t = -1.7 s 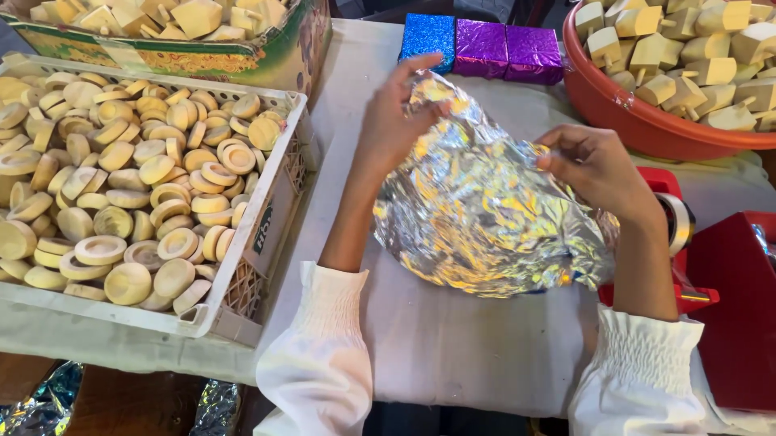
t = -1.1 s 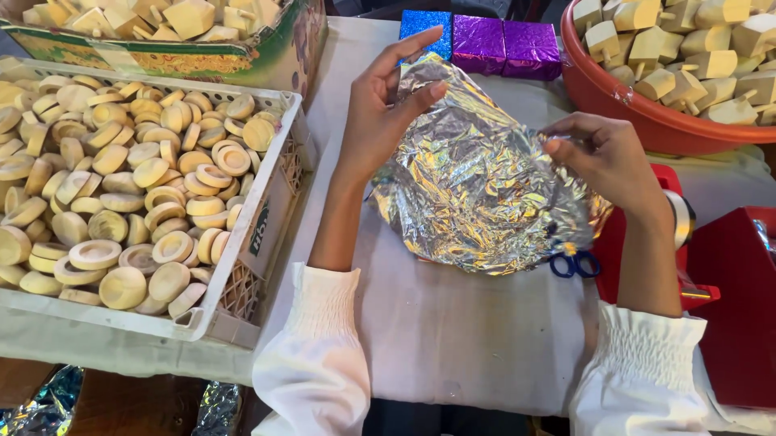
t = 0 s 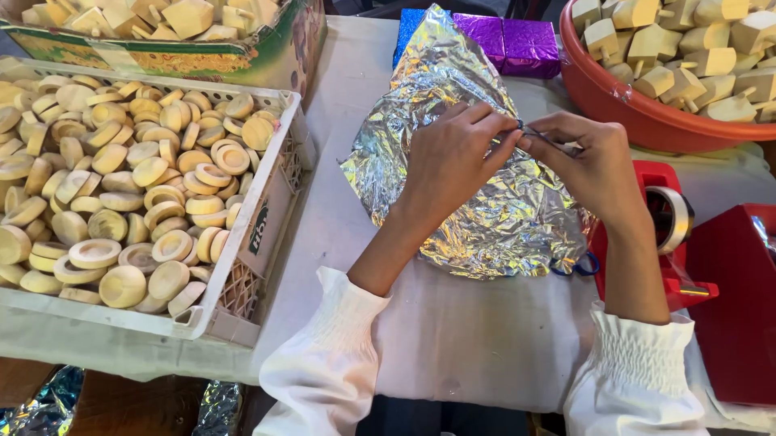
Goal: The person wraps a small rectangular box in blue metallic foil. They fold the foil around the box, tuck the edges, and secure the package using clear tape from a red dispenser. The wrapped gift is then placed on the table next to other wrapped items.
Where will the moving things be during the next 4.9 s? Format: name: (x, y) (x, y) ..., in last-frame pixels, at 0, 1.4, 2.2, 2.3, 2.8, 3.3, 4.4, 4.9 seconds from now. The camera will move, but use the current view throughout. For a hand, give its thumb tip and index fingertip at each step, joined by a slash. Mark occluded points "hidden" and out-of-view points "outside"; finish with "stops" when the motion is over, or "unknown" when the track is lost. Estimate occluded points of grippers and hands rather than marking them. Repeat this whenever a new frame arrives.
blue and silver foil sheet: (467, 170) (492, 202) (510, 159) (519, 157) (491, 144) (482, 209) (474, 213) (458, 219)
left hand: (517, 137)/(512, 128) (501, 130)/(494, 129) (440, 117)/(398, 91) (438, 130)/(387, 110) (403, 86)/(375, 64) (415, 111)/(396, 87) (412, 208)/(388, 180) (405, 214)/(374, 169)
right hand: (523, 144)/(528, 128) (509, 158)/(519, 148) (587, 98)/(586, 105) (605, 92)/(604, 100) (589, 111)/(582, 117) (533, 173)/(545, 154) (557, 219)/(554, 234) (512, 237)/(527, 204)

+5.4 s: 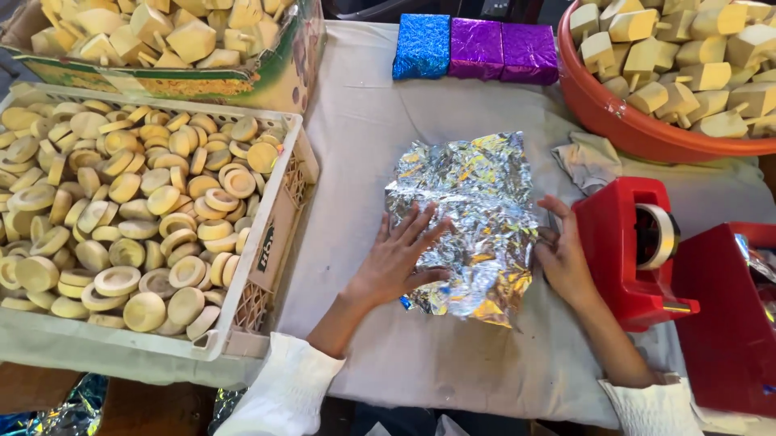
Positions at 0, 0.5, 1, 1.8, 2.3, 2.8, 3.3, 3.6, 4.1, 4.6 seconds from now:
blue and silver foil sheet: (464, 225) (417, 205) (407, 205) (421, 222) stops
small orange and white box: hidden (494, 250) (516, 221) (476, 203) (425, 204) (425, 208) (441, 222) (435, 208) (425, 193) (424, 194)
left hand: (448, 277)/(448, 220) (406, 239)/(389, 204) (383, 234)/(369, 201) (414, 238)/(359, 157) (397, 206)/(378, 189) (394, 201)/(374, 187) (406, 224)/(392, 197) (414, 258)/(395, 188) (400, 228)/(384, 184) (399, 226)/(385, 188)
right hand: (538, 248)/(549, 199) (492, 295)/(521, 208) (518, 271)/(539, 209) (520, 222)/(503, 185) (471, 216)/(462, 208) (470, 216)/(469, 228) (483, 217)/(486, 223) (481, 226)/(484, 212) (466, 220)/(472, 206) (471, 214)/(474, 191)

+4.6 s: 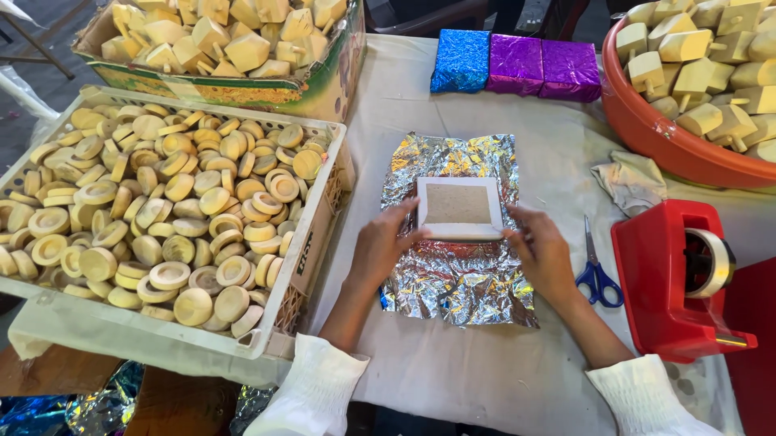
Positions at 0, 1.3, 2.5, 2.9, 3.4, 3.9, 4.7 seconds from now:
blue and silver foil sheet: (456, 237) (456, 237) (456, 237) (456, 237) (471, 271) (470, 277) (465, 279)
small orange and white box: (458, 207) (482, 251) stops
left hand: (431, 238)/(419, 199) (451, 265)/(441, 265) outside (418, 187)/(401, 166) (423, 196)/(417, 181) (421, 196)/(417, 181) (429, 198)/(424, 187)
right hand: (506, 230)/(510, 207) (559, 247)/(558, 241) (544, 238)/(539, 214) (537, 230)/(573, 207) (578, 210)/(588, 214) (538, 191)/(543, 170) (528, 203)/(528, 188)

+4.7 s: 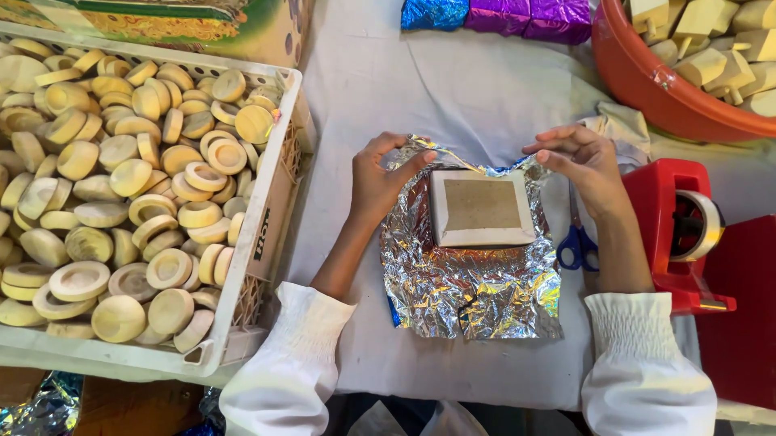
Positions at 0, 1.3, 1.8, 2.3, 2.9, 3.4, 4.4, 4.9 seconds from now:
small orange and white box: (481, 207) (481, 207) (481, 207) (481, 207) (481, 207) (481, 207) (481, 207) (492, 227)
left hand: (431, 155)/(423, 140) (472, 208)/(469, 201) (484, 218)/(482, 187) (483, 218)/(485, 194) (484, 219)/(479, 179) (485, 221)/(482, 180) (483, 226)/(481, 189) (480, 256)/(477, 199)
right hand: (541, 157)/(541, 139) (506, 208)/(505, 195) (505, 205)/(501, 190) (510, 205)/(504, 193) (496, 202)/(489, 189) (497, 199)/(493, 188) (508, 234)/(506, 198) (512, 254)/(502, 211)

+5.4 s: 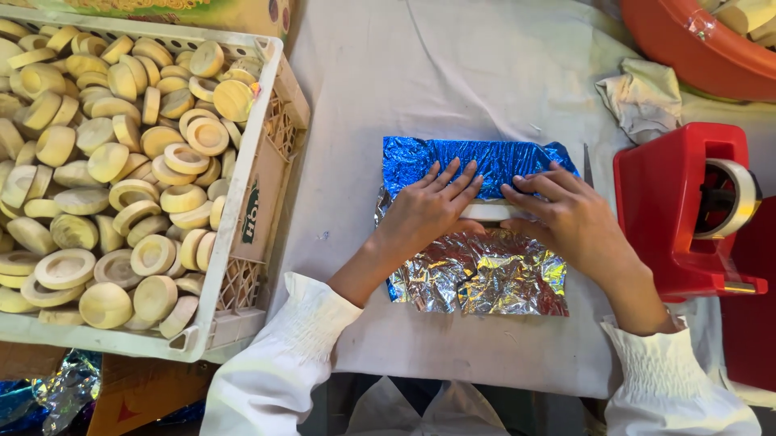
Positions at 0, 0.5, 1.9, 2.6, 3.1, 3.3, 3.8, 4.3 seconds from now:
blue and silver foil sheet: (477, 230) (476, 227) (503, 202) (478, 199) (471, 200) (474, 202) (480, 194) (483, 186)
left hand: (482, 232)/(477, 179) (469, 227)/(477, 181) (455, 171)/(445, 164) (410, 245)/(386, 195) (375, 218)/(369, 214) (439, 267)/(425, 233) (405, 188)/(392, 168) (461, 201)/(457, 175)
right hand: (509, 227)/(506, 191) (515, 231)/(504, 191) (515, 233)/(510, 192) (479, 220)/(515, 202) (483, 219)/(509, 198) (485, 212)/(516, 199) (478, 205)/(520, 200) (491, 191)/(522, 199)

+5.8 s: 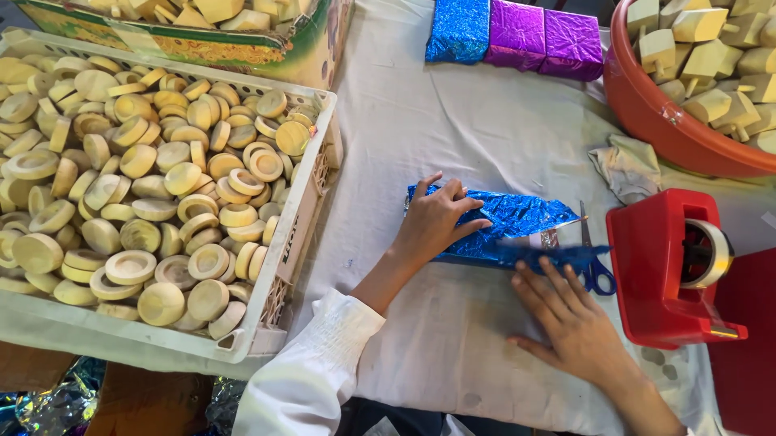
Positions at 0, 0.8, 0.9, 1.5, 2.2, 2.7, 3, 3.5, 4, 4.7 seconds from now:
left hand: (489, 226)/(480, 205) (491, 224)/(479, 207) (487, 219)/(479, 207) (481, 212)/(480, 204) (479, 214)/(481, 195) (481, 217)/(484, 208) (484, 235)/(485, 222) (481, 224)/(480, 220) (479, 223)/(480, 219) (483, 222)/(485, 217)
right hand: (512, 338)/(516, 280) (504, 322)/(505, 244) (507, 317)/(503, 244) (521, 261)/(516, 212) (509, 254)/(497, 216) (511, 253)/(495, 218) (511, 253)/(497, 216) (512, 252)/(501, 216) (758, 312)/(766, 309) (741, 302)/(746, 303)

